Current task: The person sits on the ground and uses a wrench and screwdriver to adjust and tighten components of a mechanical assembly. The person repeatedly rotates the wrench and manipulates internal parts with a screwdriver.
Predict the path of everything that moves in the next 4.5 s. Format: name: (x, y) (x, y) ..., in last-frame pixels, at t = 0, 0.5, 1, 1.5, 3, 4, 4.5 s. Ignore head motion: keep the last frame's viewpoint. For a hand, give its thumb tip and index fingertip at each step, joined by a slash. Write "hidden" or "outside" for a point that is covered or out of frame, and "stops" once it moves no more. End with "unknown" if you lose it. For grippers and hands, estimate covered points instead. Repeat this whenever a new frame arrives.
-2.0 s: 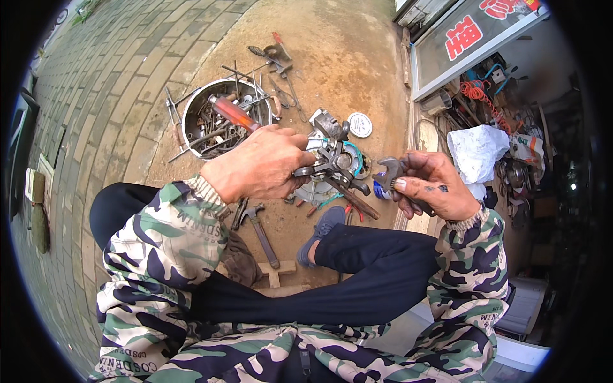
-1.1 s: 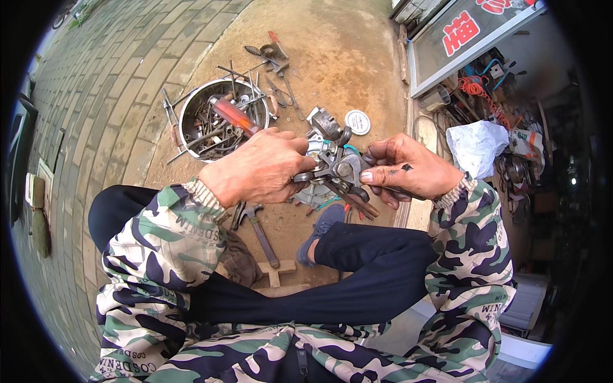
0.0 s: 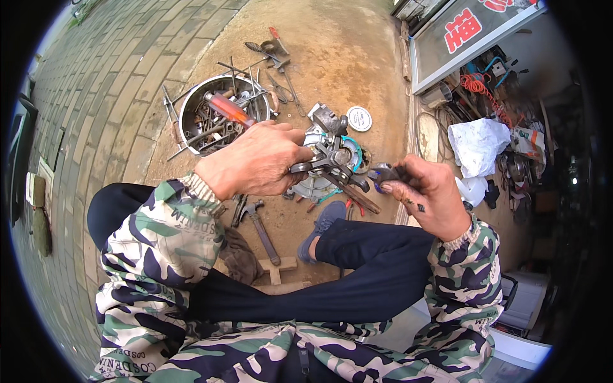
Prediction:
adjustable wrench: (400, 177) (377, 172) (376, 173) (372, 167) (375, 164) (372, 150) (374, 152)
long red-handled screwdriver: (247, 121) (253, 124) (253, 124) (249, 123) (249, 131) (246, 122) (295, 148)
metal gearbox housing with axle tube: (320, 184) (320, 186) (320, 187) (315, 185) (319, 187) (314, 175) (313, 166)
left hand: (299, 175)/(298, 162) (302, 178)/(301, 164) (301, 181)/(306, 165) (297, 178)/(300, 164) (304, 181)/(301, 164) (304, 170)/(292, 154) (288, 154)/(275, 141)
right hand: (384, 187)/(393, 182) (365, 173)/(373, 175) (359, 173)/(362, 179) (380, 179)/(386, 172) (373, 176)/(389, 169) (367, 160)/(391, 153) (368, 162)/(391, 156)

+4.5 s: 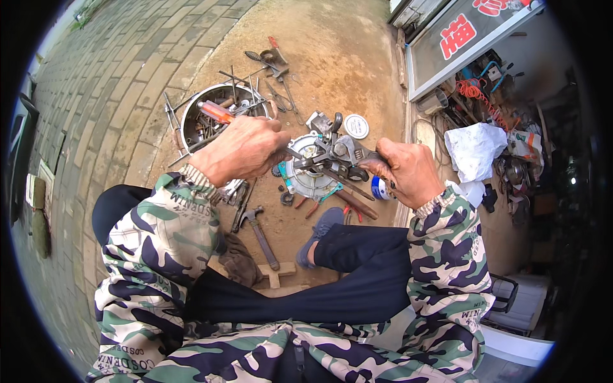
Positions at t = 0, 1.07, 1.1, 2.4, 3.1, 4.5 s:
adjustable wrench: (368, 156) (373, 143) (375, 141) (363, 127) (366, 135) (221, 136)
long red-handled screwdriver: (291, 153) (285, 142) (286, 140) (287, 135) (292, 138) (171, 172)
three-jaw gear puller: (331, 153) (336, 149) (337, 148) (327, 134) (330, 139) (186, 156)
metal gearbox housing with axle tube: (309, 170) (313, 170) (314, 170) (310, 160) (316, 169) (184, 193)
left hand: (285, 159)/(273, 147) (266, 135)/(244, 130) (265, 136)/(242, 132) (280, 144)/(257, 129) (307, 163)/(284, 121) (173, 182)/(138, 161)
right hand: (362, 166)/(384, 159) (374, 149)/(393, 143) (374, 149)/(393, 143) (358, 132)/(380, 129) (361, 140)/(383, 140) (215, 148)/(251, 144)

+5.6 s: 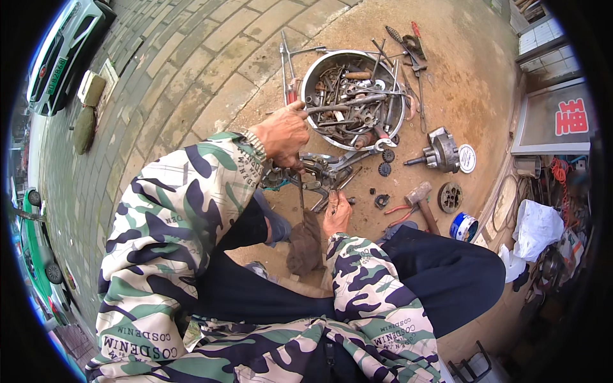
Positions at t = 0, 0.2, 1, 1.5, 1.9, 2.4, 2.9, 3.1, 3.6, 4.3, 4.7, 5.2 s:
adjustable wrench: (333, 191) (331, 197) (306, 184) (300, 149) (299, 144) (305, 152) (306, 155) (309, 168) (305, 161) (343, 182) (356, 116) hidden
long red-handled screwdriver: (298, 174) (301, 175) (273, 158) (259, 138) (263, 135) (262, 143) (264, 139) (264, 139) (265, 139) (259, 134) stops
three-jaw gear puller: (314, 172) (315, 174) (286, 161) (271, 137) (273, 128) (273, 137) (273, 132) (274, 132) (274, 131) (267, 129) stops
metal gearbox housing with axle tube: (276, 176) (278, 178) (255, 167) (245, 150) (247, 148) (246, 155) (246, 151) (245, 151) (246, 150) (237, 145) stops
left hand: (298, 172)/(285, 142) (301, 178)/(286, 150) (271, 164)/(253, 138) (269, 136)/(252, 122) (273, 127)/(256, 126) (272, 137)/(254, 132) (275, 133)/(255, 128) (275, 132)/(255, 127) (275, 132)/(256, 126) (268, 118)/(256, 110) (194, 22)/(186, 17) (140, 111)/(144, 107)
right hand: (332, 190)/(333, 200) (329, 197)/(329, 203) (304, 183)/(307, 193) (296, 146)/(304, 166) (296, 138)/(298, 165) (305, 152)/(306, 169) (303, 161)/(309, 172) (309, 175)/(314, 182) (304, 163)/(303, 155) (353, 186)/(356, 189) (364, 128)/(367, 126) unknown

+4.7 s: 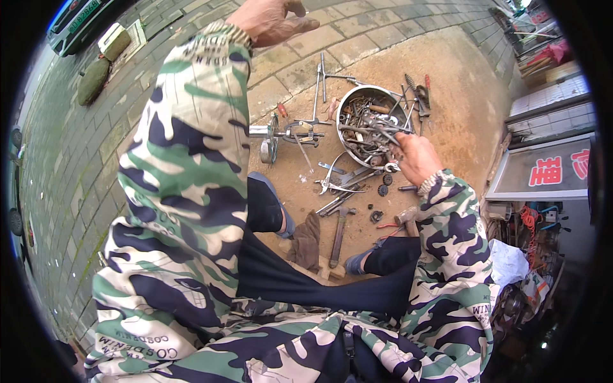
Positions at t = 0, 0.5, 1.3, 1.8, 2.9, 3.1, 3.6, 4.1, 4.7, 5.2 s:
adjustable wrench: (391, 138) (549, 75) (449, 71) (447, 77) (396, 135) (388, 145) (368, 164) (340, 172) (348, 175) (345, 178)
long red-handled screwdriver: (295, 137) (295, 137) (295, 137) (291, 146) (288, 161) (282, 161) (284, 165) (282, 164) (293, 161) (285, 162)
three-jaw gear puller: (304, 133) (304, 133) (304, 133) (299, 145) (292, 169) (287, 171) (290, 170) (285, 171) (294, 169) (288, 171)
metal gearbox housing with axle tube: (269, 139) (269, 139) (269, 139) (265, 145) (263, 158) (258, 162) (264, 160) (259, 161) (269, 158) (262, 160)
left hand: (316, 27)/(295, 16) (234, 72)/(232, 70) (293, 147)/(301, 157) (295, 156)/(293, 161) (267, 182)/(265, 182) (264, 189)/(262, 192) (258, 177)/(253, 184) (265, 187)/(263, 189) (276, 181)/(274, 186) (269, 184)/(268, 190)
right hand: (395, 148)/(396, 147) (559, 72)/(513, 80) (450, 94)/(442, 91) (448, 101)/(440, 100) (393, 148)/(399, 147) (390, 156)/(397, 155) (374, 173)/(381, 170) (357, 182)/(360, 177) (363, 185)/(366, 180) (361, 186)/(363, 182)

